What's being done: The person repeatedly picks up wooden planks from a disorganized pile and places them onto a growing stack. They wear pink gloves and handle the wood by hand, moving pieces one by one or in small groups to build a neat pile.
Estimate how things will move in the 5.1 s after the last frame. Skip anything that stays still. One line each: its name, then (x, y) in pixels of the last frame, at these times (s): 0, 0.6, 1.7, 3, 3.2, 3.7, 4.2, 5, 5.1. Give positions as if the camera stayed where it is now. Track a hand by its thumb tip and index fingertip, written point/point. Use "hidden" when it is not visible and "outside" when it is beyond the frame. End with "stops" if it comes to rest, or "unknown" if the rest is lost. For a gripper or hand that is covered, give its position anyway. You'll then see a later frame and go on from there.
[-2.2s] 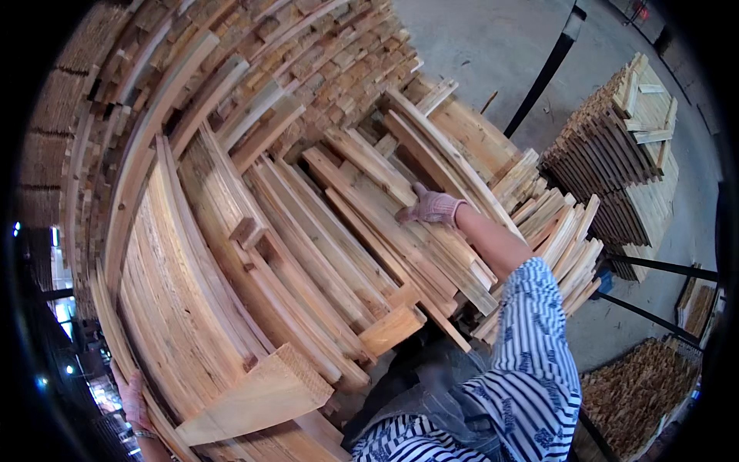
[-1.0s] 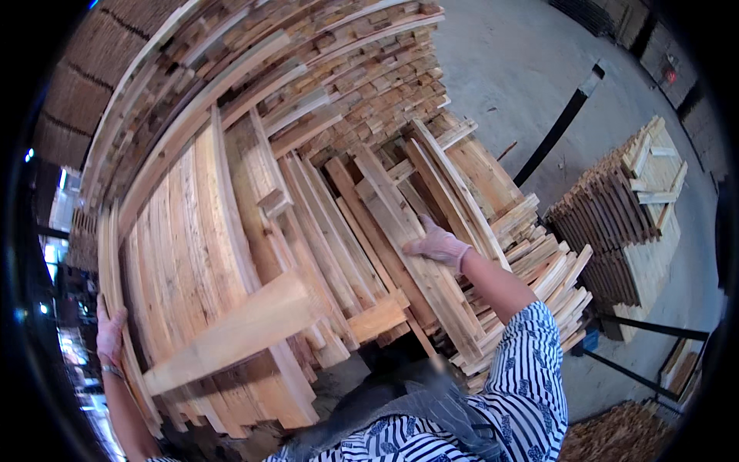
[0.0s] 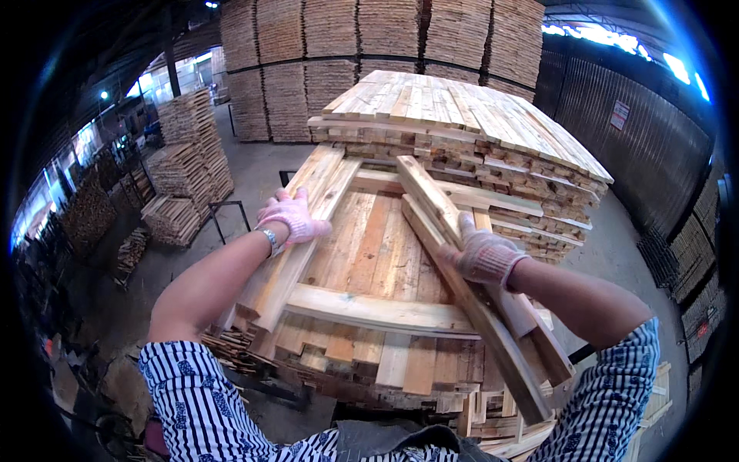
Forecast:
pale yellow wooden plank: (462, 237) (436, 256) (309, 243) stops
pinkish wooden plank: hidden (474, 287) (443, 278) (443, 278) (443, 278) (435, 273) (327, 247) stops
long pale wooden plank: (479, 300) (489, 300) hidden (516, 264) (483, 248) (487, 269) (474, 235) stops
left hand: (327, 227)/(296, 190) (298, 217)/(292, 217) (304, 215)/(292, 214) (296, 210)/(276, 195) (296, 210)/(276, 197) unknown
right hand: (443, 249)/(469, 223) (433, 235)/(459, 221) (295, 233)/(309, 212) (478, 243)/(487, 202) (446, 226)/(454, 191) (432, 260)/(440, 223) (347, 215)/(340, 223) (315, 212)/(346, 213) (321, 215)/(349, 215)

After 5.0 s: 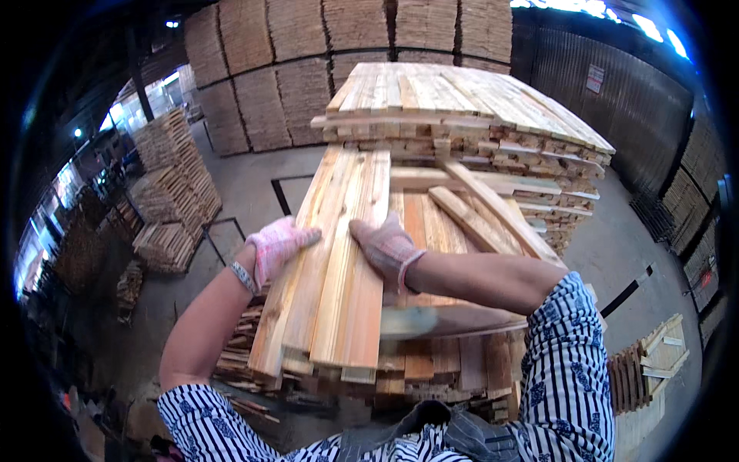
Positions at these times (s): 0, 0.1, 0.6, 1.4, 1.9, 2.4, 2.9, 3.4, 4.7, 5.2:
long pale wooden plank: (508, 219) (508, 219) (527, 244) (511, 260) (384, 275) (432, 235) stops
knotty tan wooden plank: (479, 229) (479, 229) (513, 266) (506, 276) (384, 286) hidden hidden hidden hidden hidden
golden wooden plank: hidden hidden hidden hidden hidden hidden (512, 335) (513, 325) (521, 353) (606, 267)
left hand: (322, 234)/(316, 235) (323, 229)/(320, 233) (347, 228)/(312, 202) (342, 227)/(312, 209) (343, 228)/(314, 207) (320, 217)/(302, 201) (322, 193)/(308, 202) (308, 197)/(304, 212) (286, 201)/(272, 195) (332, 210)/(308, 201)
right hand: (349, 220)/(377, 214) (354, 221)/(378, 216) (501, 228)/(508, 202) (479, 247)/(478, 203) (373, 235)/(382, 223) (523, 219)/(521, 183) (513, 331)/(529, 324) (498, 337)/(514, 325) (513, 339)/(525, 333) (607, 295)/(600, 290)

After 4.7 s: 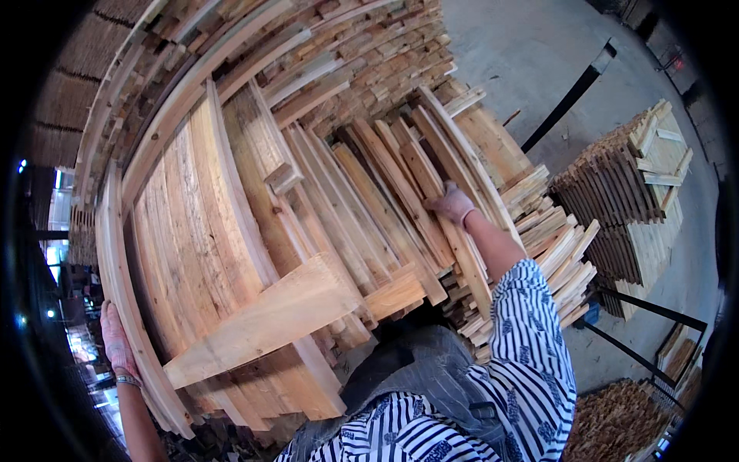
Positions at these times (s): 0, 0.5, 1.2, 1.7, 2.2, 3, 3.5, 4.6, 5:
golden wooden plank: (448, 219) (491, 90) (266, 112) (116, 186) (152, 315) (183, 278) (143, 293) stops
orange-tinted wooden plank: hidden hidden hidden hidden hidden hidden hidden (430, 198) (435, 182)
left hand: (108, 306)/(107, 298) (122, 287)/(117, 284) (129, 229)/(115, 236) (124, 274)/(131, 276) (127, 286)/(121, 281) (136, 285)/(126, 272) (116, 289)/(115, 278) (127, 251)/(130, 243) (104, 299)/(111, 289)
right hand: (423, 209)/(445, 187) (517, 158)/(506, 135) unknown

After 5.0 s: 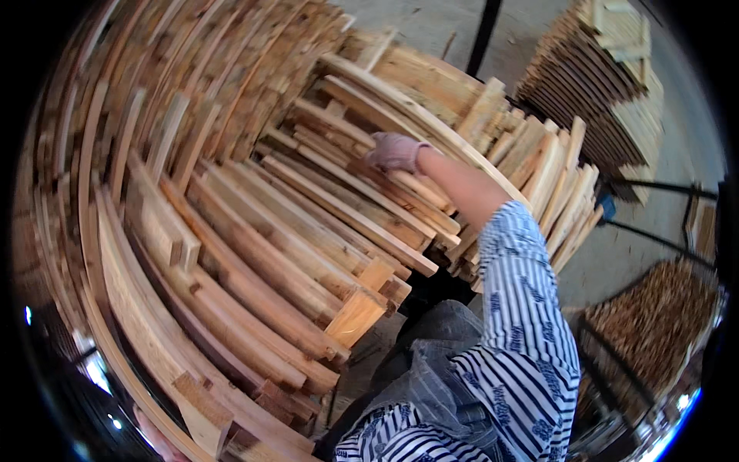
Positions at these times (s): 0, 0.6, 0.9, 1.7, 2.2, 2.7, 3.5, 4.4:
orange-tinted wooden plank: (375, 150) (355, 171) (354, 187) (371, 188) (234, 145) (134, 373) (163, 395) (172, 414)
light beige wooden plank: hidden hidden hidden (365, 165) (292, 132) (165, 328) (124, 332) (151, 345)
light grained wooden plank: hidden hidden hidden hidden (237, 241) (157, 436) outside outside
left hand: (141, 410)/(142, 398) (147, 420)/(147, 408) (147, 419)/(145, 408) (148, 415)/(146, 404) (150, 394)/(148, 391) (150, 393)/(142, 386) (147, 394)/(139, 381) (151, 392)/(142, 380)
right hand: (362, 166)/(371, 146) (353, 170)/(368, 141) (347, 193)/(364, 151) (363, 198)/(377, 157) (177, 196)/(235, 100) (96, 351)/(86, 275) (143, 368)/(127, 353) (124, 352)/(126, 337)

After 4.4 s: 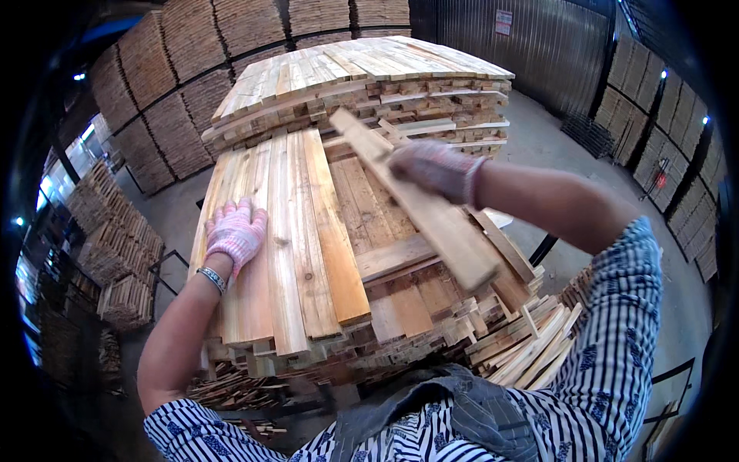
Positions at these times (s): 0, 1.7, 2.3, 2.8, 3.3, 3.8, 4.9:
light beige wooden plank: (410, 196) (349, 224) stops
pair of brown knotty planks: hidden hidden (438, 290) (438, 287) (440, 288) (450, 284) (408, 209)
left hand: (260, 214)/(244, 204) (244, 204)/(233, 194) (206, 208)/(202, 204) (199, 211)/(193, 207) (200, 209)/(197, 204) (203, 213)/(199, 211) (249, 219)/(233, 208)
right hand: (398, 176)/(394, 177) (478, 144)/(483, 138) (441, 289)/(451, 285) (436, 278)/(441, 278) (442, 286)/(446, 277) (448, 285)/(463, 266) (381, 193)/(397, 171)

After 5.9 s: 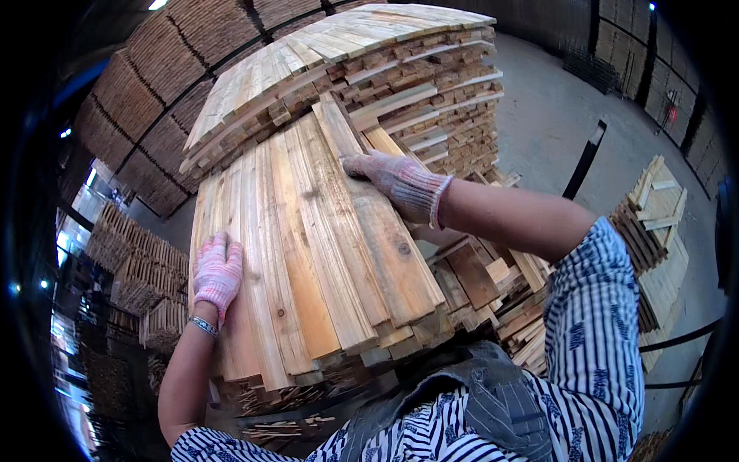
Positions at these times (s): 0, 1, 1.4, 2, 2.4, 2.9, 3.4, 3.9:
pair of brown knotty planks: (375, 214) (353, 176) stops
yellowish wooden planks: hidden hidden (461, 260) (455, 266) (467, 260) (481, 261) (493, 235) (484, 251)
left hand: (234, 245)/(219, 236) (221, 241)/(212, 232) (204, 251)/(203, 243) (192, 271)/(191, 259) (196, 261)/(195, 252) (169, 264)/(168, 256) (189, 256)/(189, 253) (193, 262)/(193, 255)
right hand: (342, 159)/(337, 178) (424, 108)/(423, 93) (480, 249)/(490, 238) (447, 273)/(457, 262) (462, 265)/(471, 258) (475, 261)/(484, 245) (492, 240)/(493, 230) (486, 262)/(487, 253)

